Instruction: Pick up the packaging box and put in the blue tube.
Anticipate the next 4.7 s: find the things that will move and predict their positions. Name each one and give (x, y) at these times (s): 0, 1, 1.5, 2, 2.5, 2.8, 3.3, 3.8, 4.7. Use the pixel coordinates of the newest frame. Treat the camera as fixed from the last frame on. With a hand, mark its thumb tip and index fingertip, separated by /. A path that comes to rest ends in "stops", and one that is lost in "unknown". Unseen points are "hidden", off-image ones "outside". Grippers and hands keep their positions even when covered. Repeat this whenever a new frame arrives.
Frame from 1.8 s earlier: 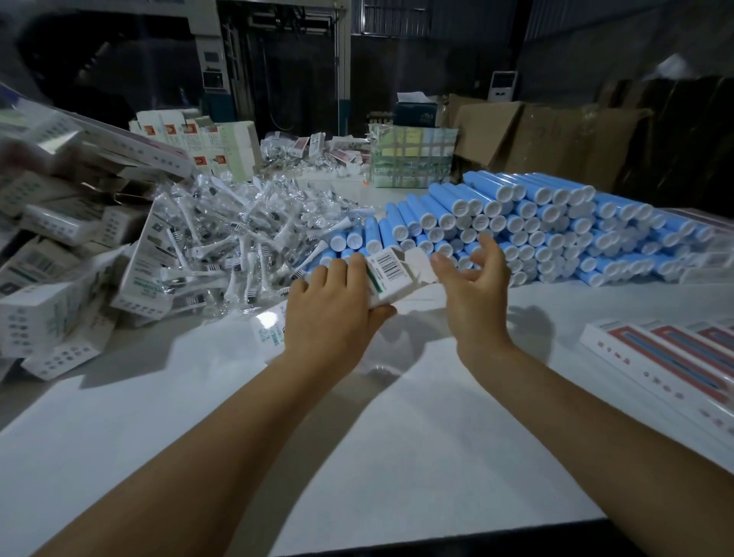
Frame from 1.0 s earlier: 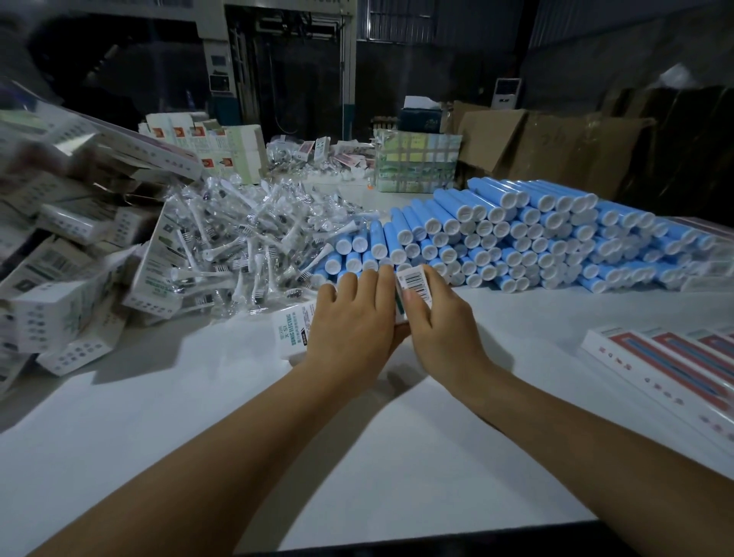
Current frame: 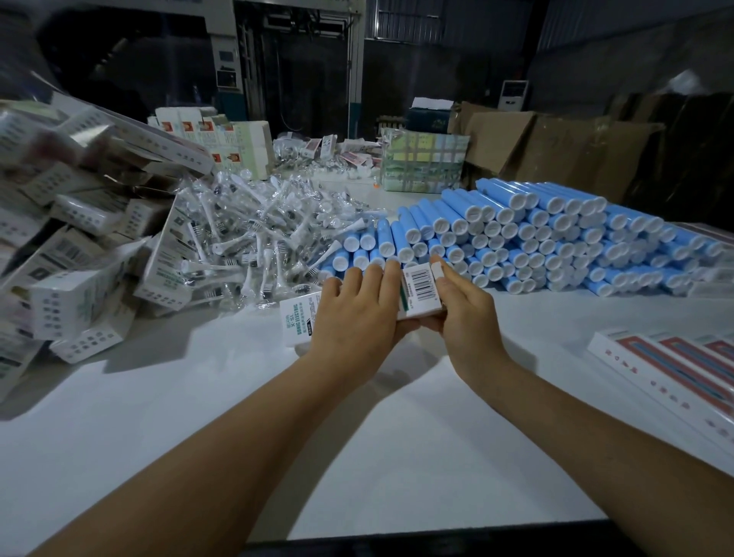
white toothbrush packaging box: (361, 304) (364, 307) (365, 307) (361, 306) (361, 310) (357, 307) (380, 255) (362, 274) (683, 385)
left hand: (420, 312)/(382, 260) (419, 311)/(383, 261) (416, 318)/(381, 268) (419, 310)/(381, 258) (422, 314)/(385, 260) (414, 305)/(379, 253) (417, 247)/(383, 223) (328, 229)/(366, 247) (367, 293)/(378, 296)
right hand: (438, 280)/(427, 255) (440, 269)/(424, 254) (440, 281)/(428, 255) (415, 289)/(423, 244) (421, 290)/(430, 259) (423, 282)/(428, 272) (421, 268)/(429, 235) (380, 292)/(381, 256) (671, 391)/(671, 364)

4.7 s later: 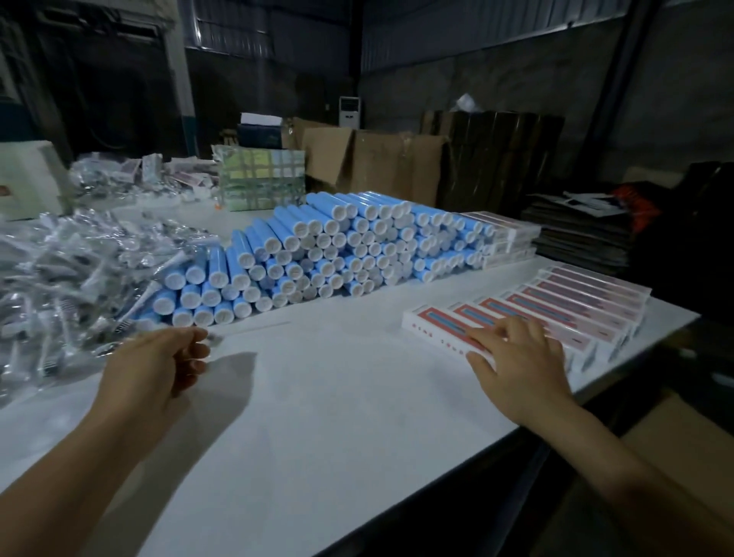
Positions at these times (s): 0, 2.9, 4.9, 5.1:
white toothbrush packaging box: (476, 342) hidden (440, 332) (440, 332)
right hand: (470, 350)/(467, 328) (180, 372)/(173, 388) unknown

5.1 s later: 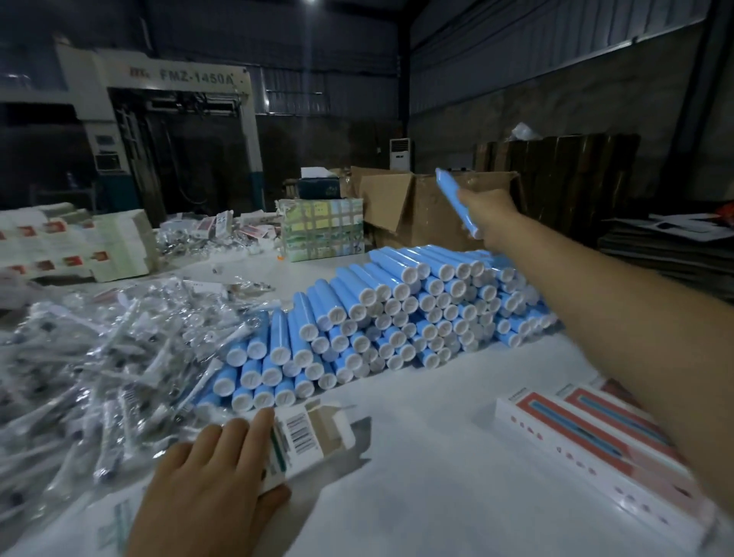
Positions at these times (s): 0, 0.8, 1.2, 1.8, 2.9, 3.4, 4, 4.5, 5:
white toothbrush packaging box: (218, 473) (191, 482) (197, 486) (194, 481) (212, 498) (202, 492) (224, 490) (205, 469) (194, 480)
blue tube: (458, 203) (360, 345) (348, 362) hidden hidden hidden hidden hidden hidden
wrapped white toothbrush head: hidden hidden hidden hidden (164, 405) (328, 329) (328, 413) hidden hidden
left hand: (291, 475)/(250, 423) (274, 466)/(230, 383) (279, 471)/(239, 385) (272, 473)/(228, 390) (282, 497)/(259, 424) (279, 490)/(252, 398) (304, 482)/(270, 398) (275, 452)/(225, 376) (279, 464)/(230, 385)
right hand: (454, 192)/(459, 206) (350, 355)/(425, 293) (339, 359)/(367, 304) (357, 365)/(331, 399) (189, 386)/(168, 396) (333, 310)/(325, 284) (333, 391)/(341, 397) (357, 387)/(346, 403) (305, 443)/(296, 403)

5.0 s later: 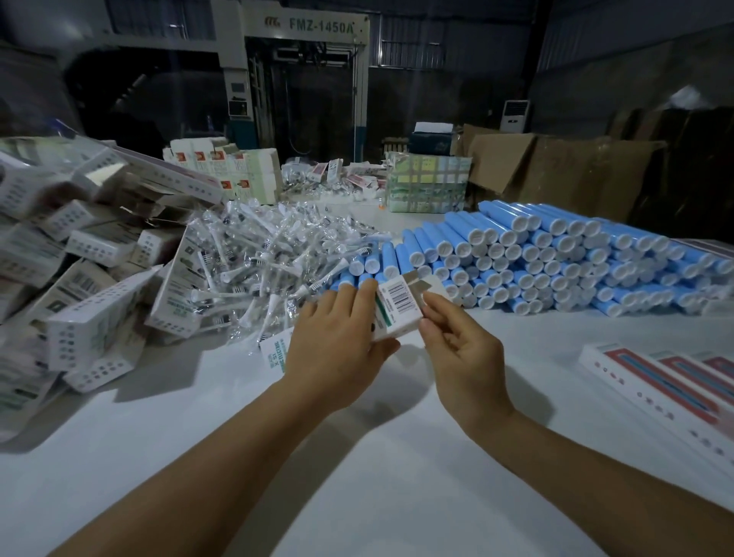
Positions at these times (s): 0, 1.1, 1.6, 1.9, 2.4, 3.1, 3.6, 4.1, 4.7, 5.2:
white toothbrush packaging box: (344, 325) (352, 321) (369, 334) (367, 334) (365, 335) (368, 341) (365, 332) (362, 334) (354, 311) (376, 292)
left hand: (397, 335)/(369, 273) (404, 328)/(372, 266) (431, 341)/(393, 288) (429, 341)/(392, 288) (412, 353)/(386, 291) (413, 352)/(388, 291) (410, 341)/(377, 287) (417, 338)/(384, 285) (358, 251)/(363, 251) (313, 263)/(364, 284)
right hand: (422, 321)/(425, 287) (444, 286)/(458, 272) (425, 302)/(418, 274) (421, 313)/(420, 272) (434, 300)/(428, 269) (441, 305)/(425, 276) (428, 308)/(434, 273) (422, 313)/(429, 270) (388, 327)/(400, 267) (380, 320)/(385, 272)

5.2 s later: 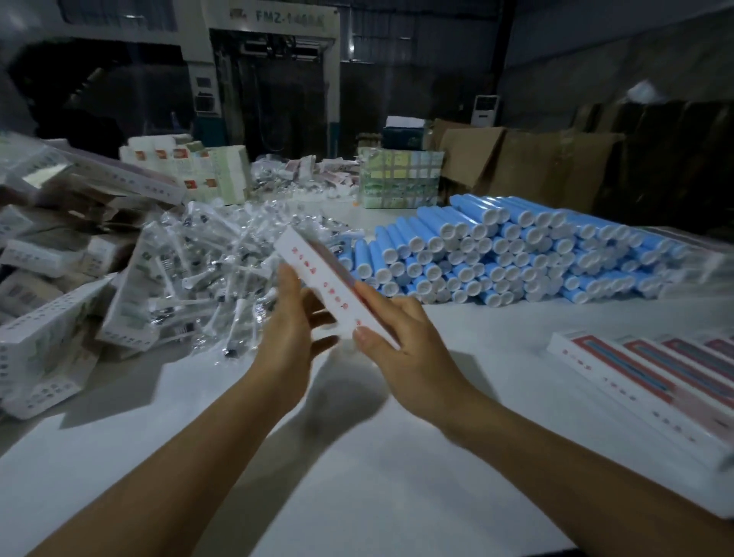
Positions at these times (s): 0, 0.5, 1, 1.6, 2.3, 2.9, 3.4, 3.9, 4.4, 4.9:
white toothbrush packaging box: (344, 293) (676, 392) (701, 377) (632, 363) stops
white toothbrush packaging box: (48, 333) (48, 333) (48, 333) (48, 333) (8, 320) outside (342, 325) (341, 325) (317, 338) (324, 342)
left hand: (282, 264)/(339, 283) (317, 287)/(352, 326) (363, 323)/(375, 347) (360, 341)/(363, 366) (90, 291)/(67, 285) outside (301, 339)/(331, 318) (373, 347)/(345, 292) (372, 343)/(353, 289) (375, 347)/(360, 293)
right hand: (356, 320)/(360, 269) (601, 398)/(588, 351) (596, 352)/(590, 322) (356, 346)/(357, 350) (363, 347)/(346, 353) (353, 341)/(343, 353) (433, 268)/(395, 285) (393, 307)/(392, 310) (448, 216)/(443, 209) (464, 203)/(469, 206)

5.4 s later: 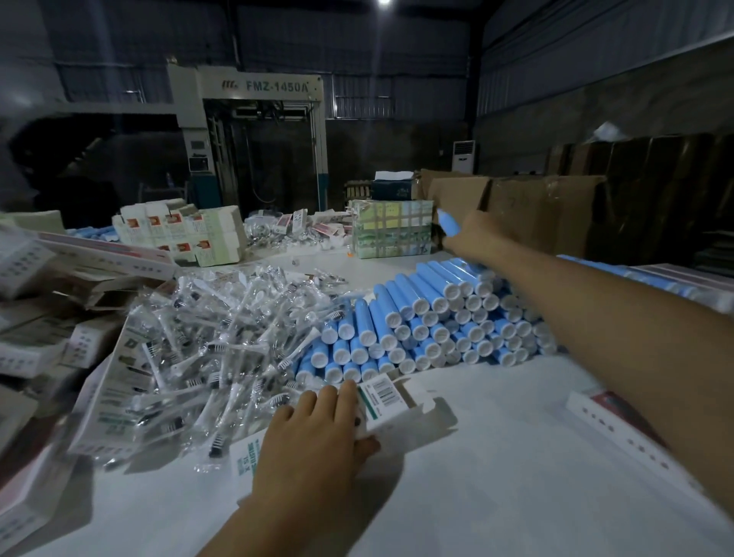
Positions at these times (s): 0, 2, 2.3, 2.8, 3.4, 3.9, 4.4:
white toothbrush packaging box: (323, 428) (314, 453) (318, 430) (335, 424) (325, 422) (323, 423) (334, 438)
wrapped white toothbrush head: hidden (212, 371) (412, 315) (431, 369) hidden hidden hidden
left hand: (383, 430)/(357, 362) (374, 446)/(356, 404) (378, 426)/(344, 357) (379, 448)/(343, 390) (379, 421)/(335, 370) (369, 439)/(332, 381) (377, 453)/(345, 390)
right hand: (450, 240)/(462, 246) (224, 340)/(226, 338) (445, 296)/(445, 301) (452, 350)/(455, 355) (455, 352)/(446, 339) (403, 396)/(409, 342) (405, 393)/(402, 391)

